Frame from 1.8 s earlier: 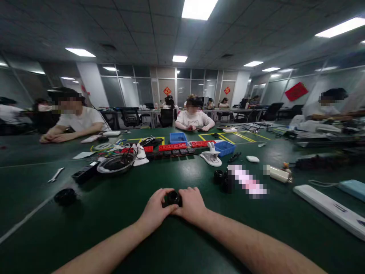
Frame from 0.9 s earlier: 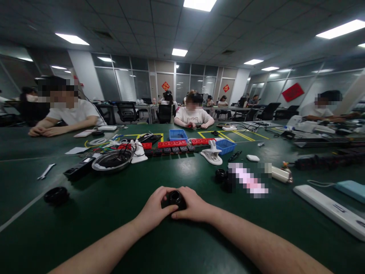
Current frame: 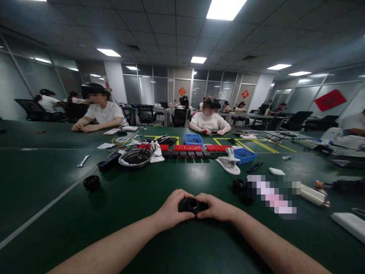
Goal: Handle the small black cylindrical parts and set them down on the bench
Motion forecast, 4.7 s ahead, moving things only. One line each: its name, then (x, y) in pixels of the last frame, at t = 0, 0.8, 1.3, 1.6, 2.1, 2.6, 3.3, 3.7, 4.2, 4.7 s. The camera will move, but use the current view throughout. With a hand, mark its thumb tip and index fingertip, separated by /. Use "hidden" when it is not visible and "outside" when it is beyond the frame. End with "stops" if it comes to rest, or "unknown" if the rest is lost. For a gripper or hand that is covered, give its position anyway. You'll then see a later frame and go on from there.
right hand: (198, 219)/(190, 206) (195, 217)/(195, 206) (196, 221)/(188, 200) (200, 221)/(193, 211) (189, 219)/(197, 210) (200, 221)/(195, 212) (197, 223)/(189, 202) (193, 220)/(197, 211) (196, 220)/(191, 210) (192, 225)/(195, 206)

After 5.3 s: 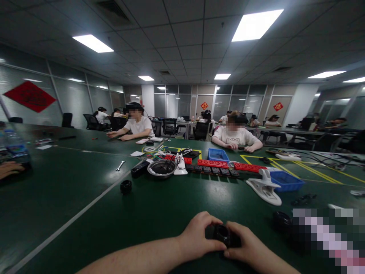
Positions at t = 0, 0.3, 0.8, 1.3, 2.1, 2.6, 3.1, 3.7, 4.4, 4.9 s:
left hand: (225, 252)/(223, 226) (224, 247)/(221, 218) (225, 249)/(224, 225) (225, 249)/(225, 226) (224, 251)/(222, 224) (224, 242)/(226, 227) (224, 242)/(222, 223) (225, 246)/(222, 222) (225, 243)/(217, 226) (224, 243)/(225, 226)
right hand: (227, 253)/(224, 240) (220, 252)/(220, 230) (225, 253)/(222, 235) (231, 255)/(222, 239) (231, 254)/(219, 231) (222, 259)/(223, 231) (222, 254)/(230, 237) (232, 269)/(221, 228) (220, 254)/(230, 239) (232, 255)/(226, 241)

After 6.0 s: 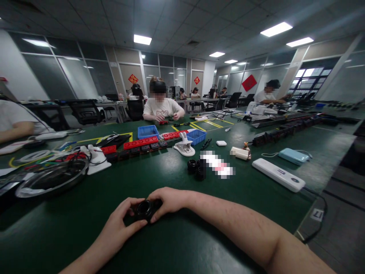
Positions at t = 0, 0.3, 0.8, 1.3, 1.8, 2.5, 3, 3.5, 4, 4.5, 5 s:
black cylindrical part with flanged base: (144, 210) (144, 209) (142, 210) (142, 210) (142, 209) (140, 208) (137, 206) (140, 211) stops
left hand: (144, 218)/(145, 203) (145, 215)/(141, 204) (143, 217)/(145, 202) (143, 215)/(142, 204) (146, 217)/(143, 205) (141, 217)/(141, 203) (141, 214)/(134, 203) (142, 222)/(142, 201) (142, 218)/(138, 201) (140, 223)/(142, 201) (143, 220)/(139, 204)
right hand: (152, 223)/(147, 210) (141, 228)/(151, 206) (152, 222)/(146, 210) (141, 233)/(144, 204) (146, 227)/(148, 209) (150, 220)/(142, 212) (140, 218)/(146, 204) (147, 222)/(138, 212) (143, 217)/(148, 205) (147, 223)/(143, 212) (141, 226)/(144, 207)

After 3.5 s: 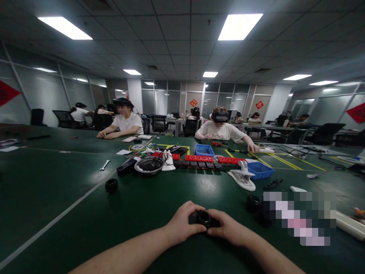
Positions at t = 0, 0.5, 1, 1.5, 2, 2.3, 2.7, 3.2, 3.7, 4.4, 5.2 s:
right hand: (209, 234)/(201, 220) (201, 226)/(206, 219) (208, 234)/(203, 222) (201, 234)/(203, 218) (209, 234)/(204, 222) (201, 232)/(207, 222) (210, 233)/(203, 221) (202, 229)/(207, 221) (209, 233)/(201, 219) (207, 233)/(201, 205) (200, 232)/(206, 223)

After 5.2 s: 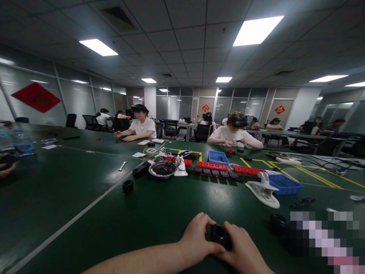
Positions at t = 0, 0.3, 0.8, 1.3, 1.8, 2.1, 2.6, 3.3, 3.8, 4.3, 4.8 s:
left hand: (223, 255)/(215, 228) (223, 253)/(221, 228) (224, 255)/(217, 230) (223, 255)/(221, 228) (225, 258)/(219, 231) (221, 251)/(217, 228) (222, 254)/(221, 230) (221, 249)/(221, 222) (225, 256)/(221, 230) stops
right hand: (215, 249)/(222, 239) (226, 258)/(215, 234) (220, 254)/(220, 239) (227, 257)/(214, 229) (223, 255)/(226, 243) (217, 250)/(220, 234) (227, 256)/(222, 241) (226, 256)/(215, 225) (222, 255)/(224, 240) (228, 261)/(218, 235) (224, 262)/(220, 235)

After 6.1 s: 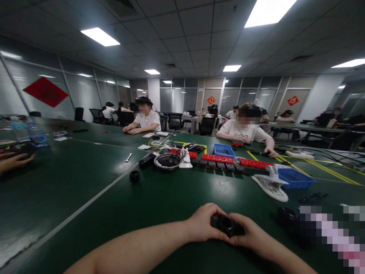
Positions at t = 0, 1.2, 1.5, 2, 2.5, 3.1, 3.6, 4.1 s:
left hand: (229, 243)/(226, 218) (230, 240)/(226, 221) (226, 232)/(224, 218) (230, 240)/(230, 223) (229, 238)/(225, 224) stops
right hand: (229, 241)/(227, 230) (227, 245)/(231, 230) (219, 236)/(229, 226) (231, 247)/(228, 232) (221, 245)/(230, 229) (235, 246)/(226, 230) (222, 237)/(231, 230) (232, 242)/(227, 229)

